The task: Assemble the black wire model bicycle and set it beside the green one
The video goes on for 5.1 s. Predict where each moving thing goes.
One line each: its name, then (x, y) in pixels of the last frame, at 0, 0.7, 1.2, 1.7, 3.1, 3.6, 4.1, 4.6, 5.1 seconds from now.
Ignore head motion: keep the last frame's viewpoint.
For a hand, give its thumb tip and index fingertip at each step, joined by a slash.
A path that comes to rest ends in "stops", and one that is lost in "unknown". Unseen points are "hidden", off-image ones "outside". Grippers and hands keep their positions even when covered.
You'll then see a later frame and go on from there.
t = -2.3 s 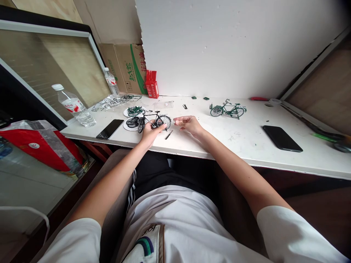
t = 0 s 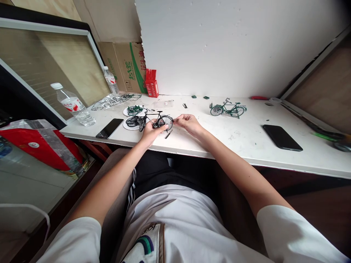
right hand: (173, 120)/(177, 121) (171, 121)/(173, 120) (170, 123)/(171, 123) (170, 122)/(172, 124) (169, 124)/(171, 122) (170, 121)/(171, 126) (169, 121)/(172, 126) (169, 123)/(171, 120) (169, 123)/(169, 122)

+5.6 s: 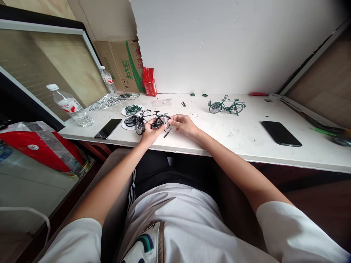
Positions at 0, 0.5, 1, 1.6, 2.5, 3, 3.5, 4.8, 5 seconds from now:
right hand: (168, 121)/(168, 122) (168, 119)/(169, 122) (168, 119)/(169, 121) (177, 110)/(178, 115) (195, 135)/(195, 130) (194, 135)/(195, 131) (184, 123)/(185, 121) (169, 124)/(168, 126) (169, 124)/(169, 126)

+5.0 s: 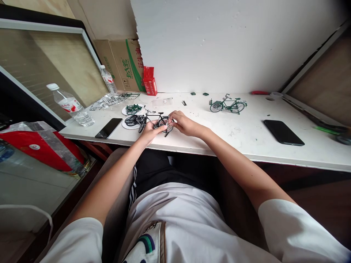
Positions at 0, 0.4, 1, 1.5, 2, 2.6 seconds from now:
left hand: (167, 126)/(166, 123) (167, 126)/(166, 123) (168, 127)/(167, 122) (168, 126)/(166, 122) (166, 122)/(162, 120) (164, 120)/(160, 119)

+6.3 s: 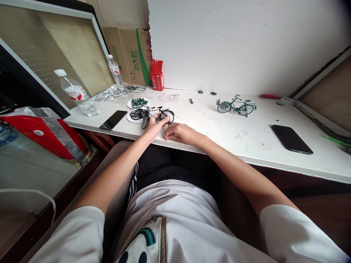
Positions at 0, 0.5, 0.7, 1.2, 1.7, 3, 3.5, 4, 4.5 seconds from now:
right hand: (168, 138)/(166, 141) (172, 123)/(171, 125) (178, 113)/(181, 116) (175, 116)/(178, 119) (174, 117)/(177, 121) (172, 116)/(176, 121) (176, 118)/(178, 123) (175, 120)/(177, 121) (175, 121)/(176, 120)

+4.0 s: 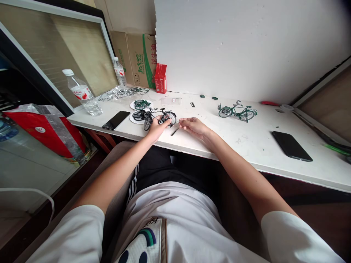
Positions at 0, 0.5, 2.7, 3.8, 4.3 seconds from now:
left hand: (173, 119)/(168, 117) (173, 119)/(168, 118) (173, 120)/(169, 118) (175, 122)/(173, 123) (174, 125)/(174, 124)

